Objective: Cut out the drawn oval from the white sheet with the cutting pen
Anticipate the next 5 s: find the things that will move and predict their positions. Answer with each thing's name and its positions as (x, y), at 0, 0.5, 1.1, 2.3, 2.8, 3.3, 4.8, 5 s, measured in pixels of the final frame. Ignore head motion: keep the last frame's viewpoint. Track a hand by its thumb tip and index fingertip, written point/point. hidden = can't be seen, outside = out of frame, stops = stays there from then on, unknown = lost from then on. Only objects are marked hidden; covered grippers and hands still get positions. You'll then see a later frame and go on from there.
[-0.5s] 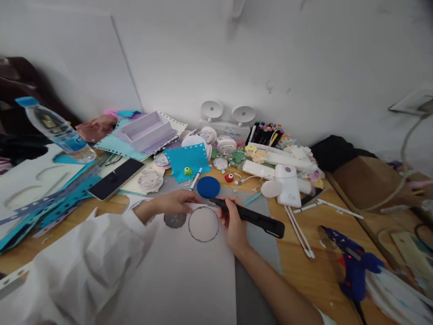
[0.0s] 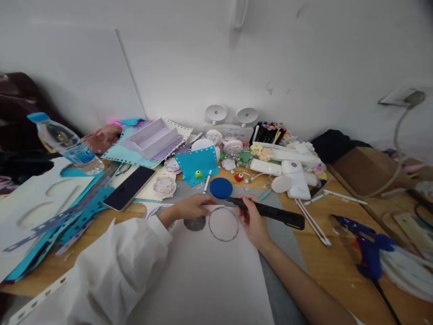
black cutting pen (utility knife): (267, 210) (263, 209) (271, 213) (283, 205) (279, 206) (275, 200) (273, 212) (272, 212)
white sheet with drawn oval and cut-out holes: (200, 271) (193, 267) (198, 272) (196, 262) stops
left hand: (211, 214)/(219, 208) (209, 213)/(218, 206) (214, 215)/(221, 207) (215, 224)/(223, 211) (218, 217)/(221, 202) (214, 216)/(221, 202) stops
right hand: (244, 197)/(240, 200) (240, 195)/(238, 198) (249, 197)/(244, 199) (257, 188)/(257, 187) (252, 190)/(250, 187) (250, 205)/(250, 198) (243, 207)/(240, 203) (242, 207)/(239, 203)

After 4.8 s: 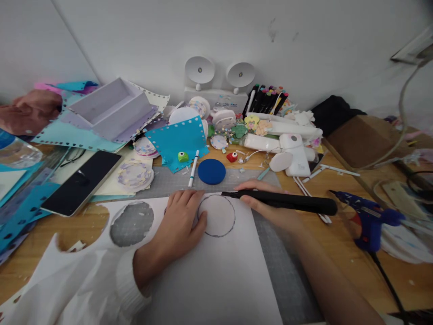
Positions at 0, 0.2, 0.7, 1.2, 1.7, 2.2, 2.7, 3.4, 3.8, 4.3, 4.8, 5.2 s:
black cutting pen (utility knife): (280, 200) (278, 200) (274, 199) (274, 199) (279, 197) (278, 197) (280, 197) (294, 188) (299, 188) (298, 188) (294, 188) (296, 192)
left hand: (202, 211)/(207, 196) (203, 211)/(207, 195) (203, 212)/(207, 196) (204, 214)/(207, 197) (207, 219)/(215, 203) (207, 217)/(212, 200) (204, 220)/(215, 209) (209, 201)/(210, 203) (205, 188)/(207, 190) (202, 176)/(196, 182) (196, 180)/(198, 180) (214, 228)/(214, 200)
right hand: (241, 196)/(236, 191) (239, 196)/(234, 192) (236, 196)/(231, 192) (237, 194)/(234, 195) (240, 192)/(236, 195) (241, 189)/(237, 191) (244, 185)/(238, 189) (264, 174)/(257, 179) (269, 174)/(263, 178) (267, 173)/(261, 178) (264, 174)/(257, 178) (263, 176)/(257, 179)

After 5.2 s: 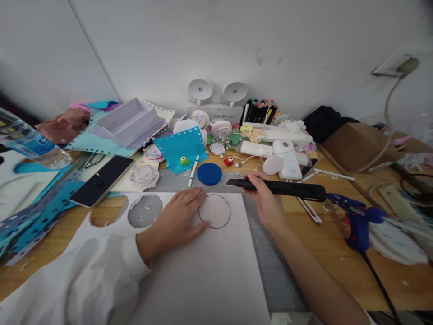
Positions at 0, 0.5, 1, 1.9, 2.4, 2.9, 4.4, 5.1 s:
black cutting pen (utility knife): (277, 188) (252, 207) (247, 220) (232, 200) (230, 223) (227, 220) (252, 207) (252, 207)
round blue lid: (209, 173) (209, 173) (209, 173) (215, 188) (214, 210) (213, 212) (215, 212) (221, 213)
white sheet with drawn oval and cut-out holes: (186, 264) (183, 264) (178, 268) (174, 266) (176, 266) (175, 265) (170, 275) (182, 260)
left hand: (209, 220)/(210, 196) (210, 234)/(204, 194) (211, 235)/(204, 195) (210, 235)/(199, 194) (210, 234)/(200, 194) (211, 234)/(201, 194) (208, 242)/(214, 212) (221, 206)/(219, 182)
right hand: (250, 174)/(246, 178) (218, 199)/(216, 204) (215, 205)/(212, 204) (212, 202)/(219, 179) (215, 228)/(215, 204) (215, 233)/(215, 205) (209, 178)/(222, 193) (219, 180)/(223, 193)

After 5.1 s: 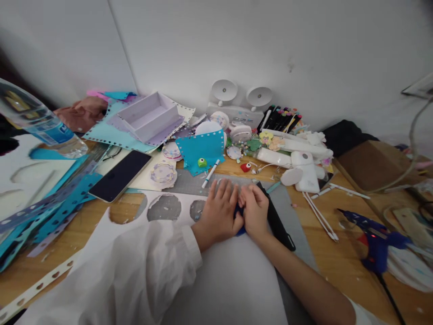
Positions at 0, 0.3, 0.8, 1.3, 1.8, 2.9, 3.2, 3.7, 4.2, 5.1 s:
black cutting pen (utility knife): (276, 219) (276, 219) (276, 219) (276, 219) (276, 219) (276, 219) (276, 219) (276, 219) (275, 223) (307, 203)
round blue lid: (239, 219) (239, 231) (239, 231) (242, 220) (241, 220) (236, 214) (236, 215) (254, 181) (234, 177) (234, 177)
white sheet with drawn oval and cut-out holes: (210, 273) (210, 273) (210, 273) (210, 273) (212, 272) (221, 258) (216, 258) (208, 270) (201, 283) (196, 287)
left hand: (241, 213)/(238, 189) (240, 215)/(241, 192) (241, 216)/(242, 191) (240, 210)/(242, 190) (240, 248)/(249, 213) (227, 215)/(236, 190) (223, 206)/(226, 190) (239, 243)/(250, 217) (237, 242)/(244, 224) (220, 201)/(214, 212)
right hand: (242, 187)/(246, 201) (218, 193)/(214, 184) (220, 190)/(215, 182) (254, 182)/(251, 182) (262, 198)/(256, 195) (241, 233)/(240, 197) (236, 234)/(235, 200) (250, 194)/(260, 175) (253, 194)/(261, 186) (297, 212)/(294, 196)

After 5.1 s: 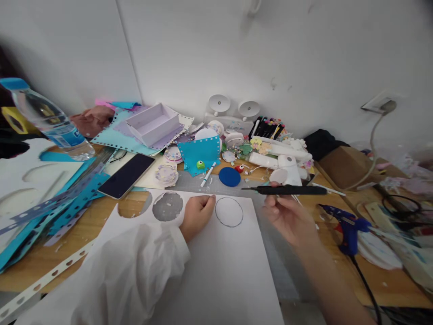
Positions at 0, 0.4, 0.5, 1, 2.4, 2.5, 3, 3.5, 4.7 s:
black cutting pen (utility knife): (287, 190) (284, 197) (283, 197) (270, 216) (256, 239) (257, 239) (257, 232) (244, 242) (269, 232)
white sheet with drawn oval and cut-out holes: (200, 264) (200, 257) (200, 255) (202, 244) (201, 247) stops
right hand: (280, 197)/(278, 186) (271, 191)/(264, 184) (263, 191)/(259, 185) (240, 213)/(239, 207) (230, 227)/(226, 220) (231, 227)/(227, 220) (229, 220)/(228, 212) (224, 227)/(222, 218) (239, 226)/(235, 220)

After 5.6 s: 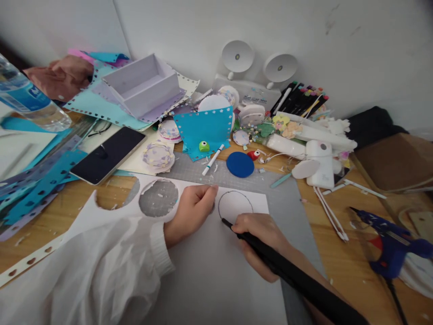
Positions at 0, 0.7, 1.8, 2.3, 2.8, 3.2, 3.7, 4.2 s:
black cutting pen (utility knife): (291, 273) (293, 271) (328, 250) (304, 259) (302, 258) (304, 258) (301, 260) (297, 254)
right hand: (247, 244)/(239, 240) (249, 244)/(240, 238) (265, 237)/(259, 236) (258, 242)/(246, 237) (257, 242)/(246, 238) (257, 239)/(245, 237) (254, 241)/(240, 233) (255, 241)/(241, 236)

